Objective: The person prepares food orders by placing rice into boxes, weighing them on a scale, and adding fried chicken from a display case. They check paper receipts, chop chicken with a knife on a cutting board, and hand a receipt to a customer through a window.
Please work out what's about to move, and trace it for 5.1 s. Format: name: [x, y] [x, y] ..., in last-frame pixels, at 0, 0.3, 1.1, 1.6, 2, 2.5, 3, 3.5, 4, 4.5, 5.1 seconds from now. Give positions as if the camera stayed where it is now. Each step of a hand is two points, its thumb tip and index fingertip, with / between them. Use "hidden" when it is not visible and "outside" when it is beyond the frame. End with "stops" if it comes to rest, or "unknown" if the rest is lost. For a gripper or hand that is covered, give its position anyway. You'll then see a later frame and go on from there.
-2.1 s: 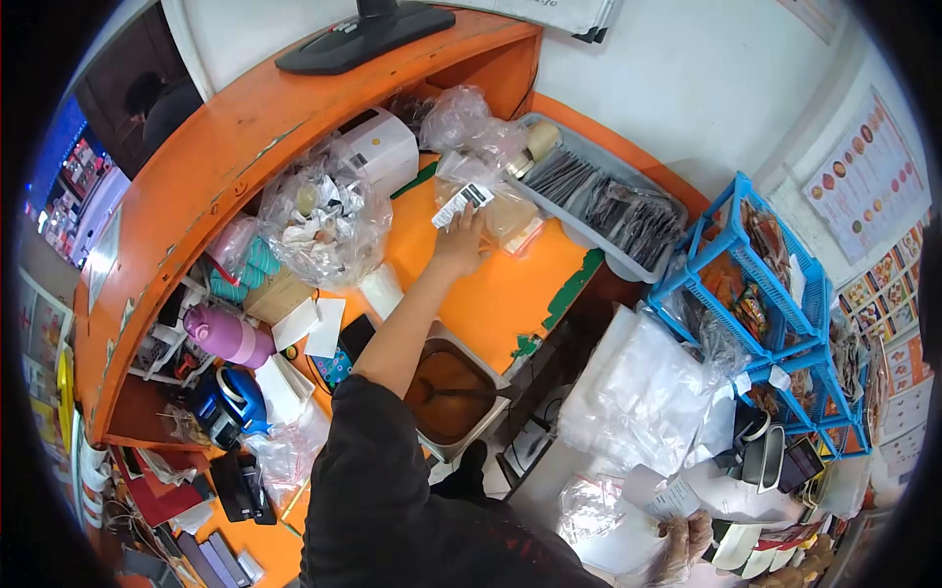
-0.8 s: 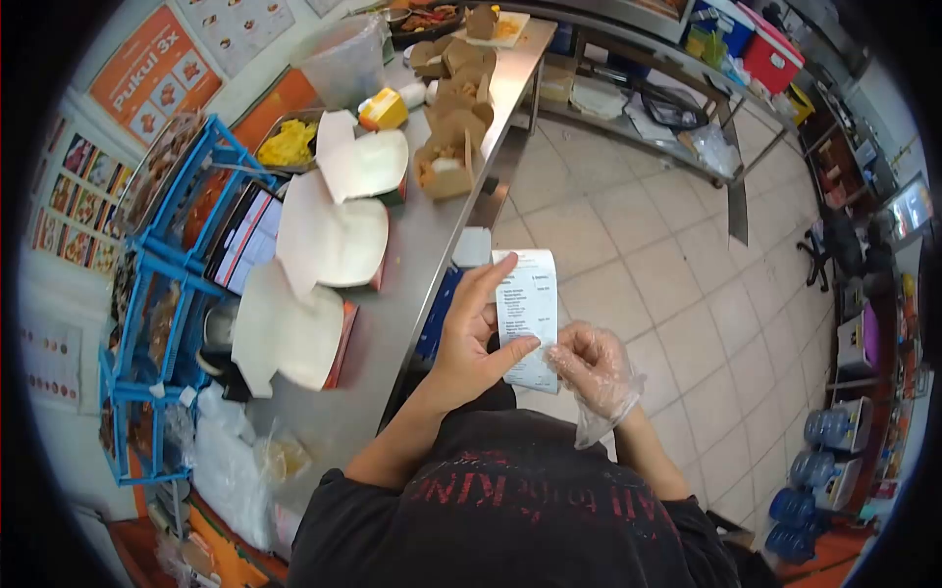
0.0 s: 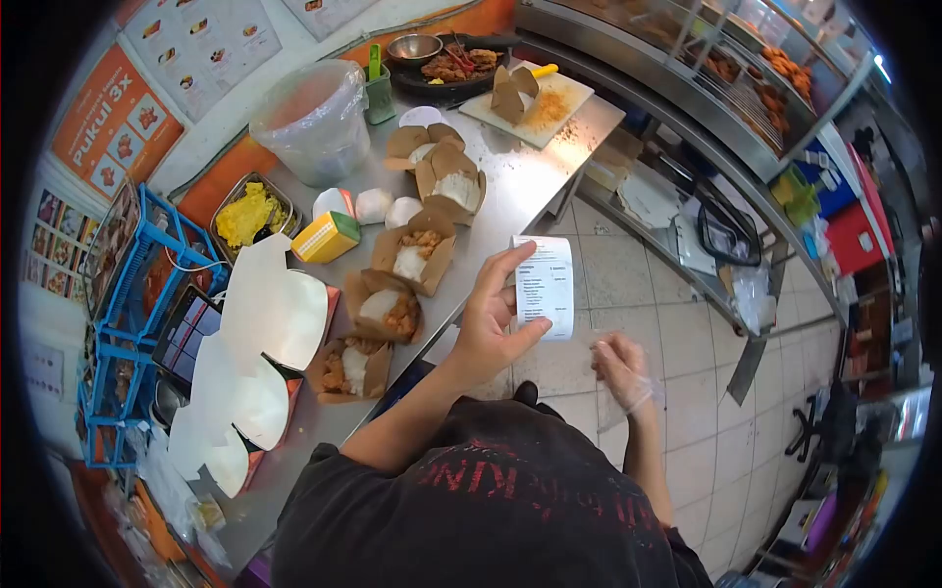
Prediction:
white paper receipt: [545, 288] [539, 197] [546, 75] [629, 52] [634, 52] [562, 115] [451, 127] [344, 153] [398, 113] [538, 94] hidden
brown paper rice box: [424, 148] [424, 148] [424, 148] [424, 148] [424, 148] [424, 148] [419, 160] [411, 131] [424, 99] [418, 106] [418, 106]
yellow-handled knife: [530, 75] [530, 75] [530, 75] [530, 75] [530, 75] [530, 75] [530, 75] [530, 75] [530, 75] [530, 75] [503, 81]
fried chicken piece: hidden hidden hidden hidden hidden hidden hidden [667, 22] [570, 51] [550, 89] [551, 81]
left hand: [545, 324]/[535, 246] [547, 219]/[512, 151] [546, 84]/[528, 57] [629, 58]/[617, 39] [630, 60]/[629, 47] [537, 101]/[527, 108] [397, 152]/[377, 142] [382, 115]/[384, 114] [406, 80]/[389, 70] [547, 82]/[538, 72] [587, 80]/[575, 80]
right hand: [596, 337]/[594, 348] [574, 212]/[569, 220] [582, 104]/[584, 110] [766, 32]/[765, 32] [732, 26]/[728, 16] [733, 40]/[734, 34] [749, 18]/[753, 22] [662, 26]/[657, 16] [579, 47]/[562, 52] [550, 88]/[548, 86] [533, 79]/[520, 76]

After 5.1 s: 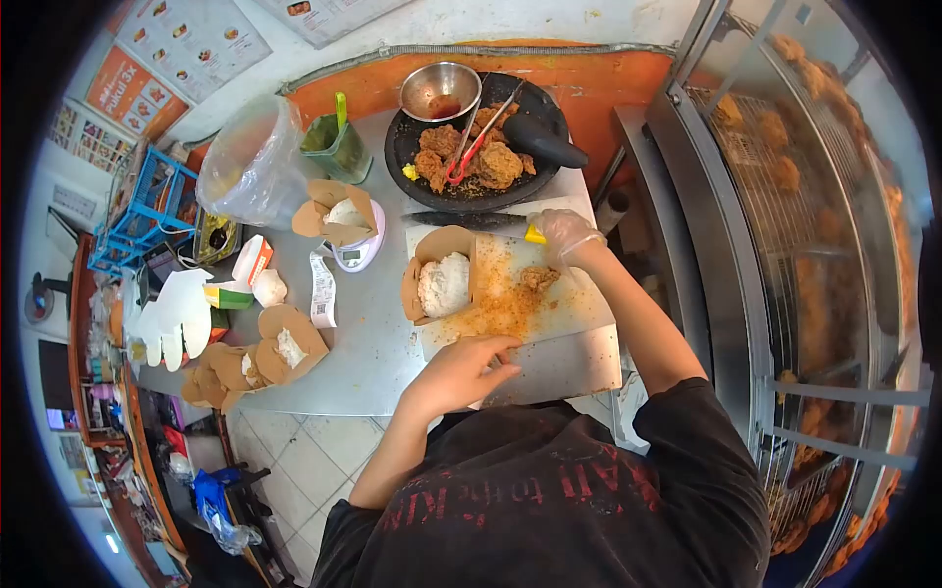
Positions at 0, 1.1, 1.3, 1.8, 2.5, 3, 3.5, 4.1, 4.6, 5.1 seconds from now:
white paper receipt: hidden [465, 313] [464, 316] [446, 323] [446, 337] [494, 356] [389, 392] [278, 348] [333, 314] hidden
yellow-handled knife: [493, 222] [549, 283] [548, 285] [545, 287] [540, 305] [545, 235] [541, 226] stops
fried chicken piece: [537, 278] [537, 278] [537, 278] [537, 278] [537, 278] [537, 278] [535, 275] [347, 189] [348, 208] [394, 215]
left hand: [514, 365]/[517, 337] [514, 293]/[521, 247] [511, 294]/[517, 246] [507, 300]/[509, 241] [502, 305]/[501, 256] [479, 313]/[486, 270] [364, 350]/[363, 321] [266, 341]/[267, 330] [364, 292]/[351, 264] [361, 303]/[347, 258]
right hand: [546, 243]/[539, 222] [590, 314]/[591, 310] [584, 311]/[584, 308] [587, 314]/[584, 311] [568, 320]/[567, 318] [563, 247]/[574, 239] [509, 289]/[524, 263] [330, 193]/[340, 180] [320, 191]/[333, 185] [379, 178]/[381, 178]

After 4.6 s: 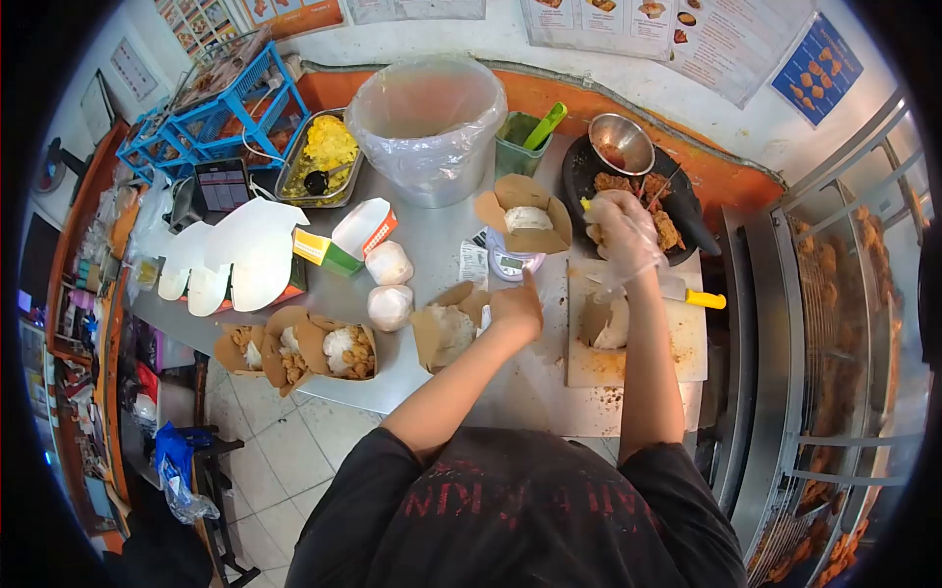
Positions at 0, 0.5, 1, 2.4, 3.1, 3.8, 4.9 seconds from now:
white paper receipt: [484, 318] hidden hidden [507, 381] [544, 407] [513, 418] hidden
fried chicken piece: [603, 231] [630, 254] [557, 358] [538, 211] [538, 226] stops
left hand: [535, 306]/[520, 273] [529, 316]/[522, 267] [515, 305]/[511, 268] [528, 355]/[516, 321] [569, 374]/[557, 358] [530, 377]/[515, 361] [520, 375]/[505, 362]
right hand: [593, 203]/[594, 202] [648, 221]/[639, 219] [554, 354]/[555, 346] [551, 198]/[558, 199] [708, 366]/[706, 365] [533, 205]/[537, 203] [583, 212]/[579, 207]

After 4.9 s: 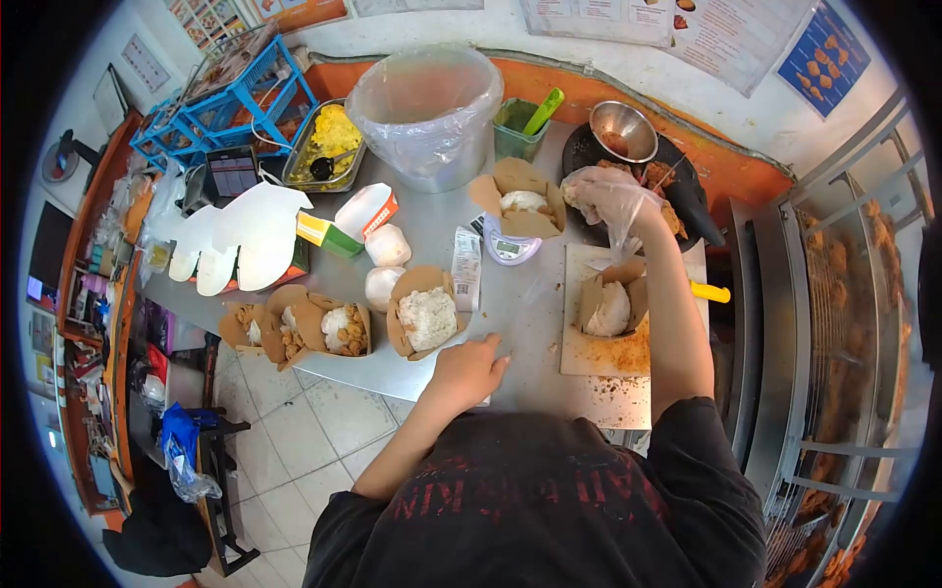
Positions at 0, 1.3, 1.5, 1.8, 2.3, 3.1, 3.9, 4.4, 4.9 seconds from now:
white paper receipt: hidden hidden hidden hidden [426, 410] [392, 403] [467, 251] [422, 232] [407, 275]
brown paper rice box: [520, 201] [520, 201] [520, 201] [518, 201] [524, 215] [435, 379] stops
brown paper rice box: [425, 313] [425, 313] [425, 313] [425, 313] [425, 312] [432, 295] [516, 203] [522, 196] [522, 196]
fried chicken piece: [533, 215] [533, 215] [533, 215] [532, 213] [503, 271] [449, 379] stops
left hand: [506, 357]/[493, 343] [500, 372]/[488, 356] [496, 370]/[485, 355] [503, 365]/[493, 347] [424, 360]/[412, 374] [391, 339]/[383, 338] [481, 187]/[481, 187] [410, 200]/[417, 181] [399, 297]/[400, 238]
right hand: [575, 194]/[572, 191] [535, 184]/[541, 185] [551, 163]/[554, 165] [552, 180]/[572, 185] [563, 236]/[552, 213] [451, 304]/[471, 285] [544, 191]/[555, 200] [545, 254]/[550, 255] [515, 278]/[511, 254]

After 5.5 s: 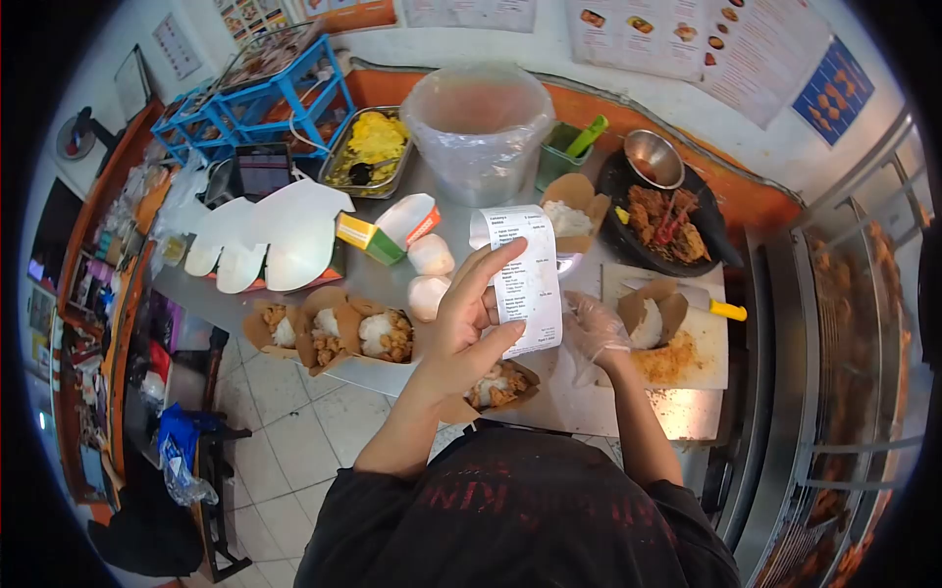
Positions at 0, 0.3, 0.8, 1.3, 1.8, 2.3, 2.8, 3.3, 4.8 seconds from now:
white paper receipt: [523, 279] [670, 325] [812, 435] [820, 426] [820, 420] [817, 406] [613, 302] [452, 295] [789, 401]
handful of fried chicken bites: hidden hidden hidden hidden hidden hidden [702, 250] [598, 193] hidden
left hand: [522, 325]/[523, 239] [655, 363]/[675, 282] [800, 444]/[824, 419] [814, 428]/[830, 412] [811, 429]/[831, 407] [806, 416]/[824, 394] [615, 328]/[614, 277] [453, 315]/[429, 268] [786, 392]/[802, 373]
right hand: [567, 315]/[570, 292] [673, 381]/[675, 360] unknown

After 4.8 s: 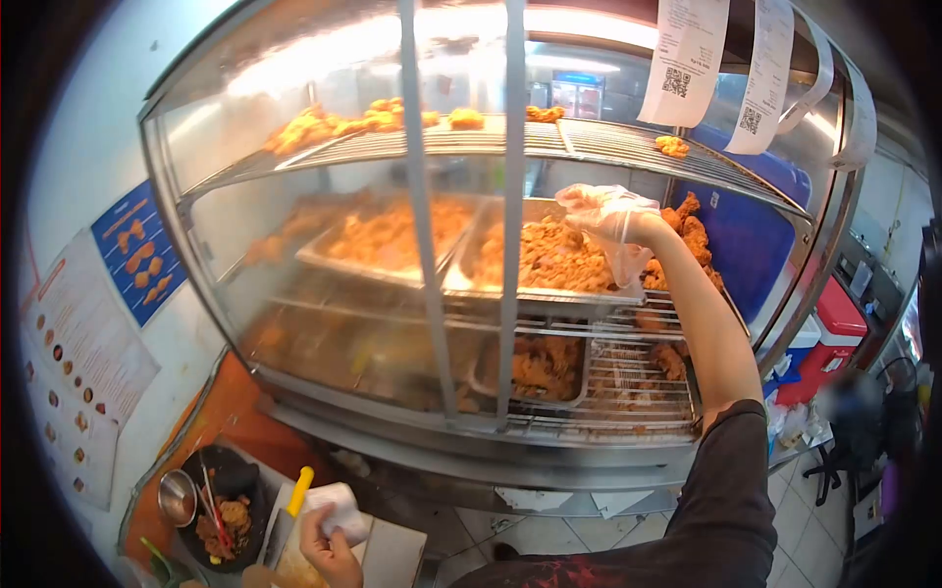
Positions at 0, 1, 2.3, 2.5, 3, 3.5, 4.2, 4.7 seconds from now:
white paper receipt: [339, 514] [648, 409] [517, 458] [511, 465] [480, 508] outside hidden hidden
handful of fried chicken bites: hidden hidden [575, 268] [580, 215] [602, 226] [203, 573] outside outside
left hand: [326, 521]/[305, 498] [646, 377]/[639, 373] [505, 433]/[507, 432] [498, 442]/[500, 440] [458, 485]/[460, 483] outside unknown
right hand: [572, 212]/[574, 195] [592, 273]/[570, 259] [587, 273]/[580, 261] [588, 229]/[585, 227] [622, 236]/[612, 203] [205, 580]/[204, 570] outside outside

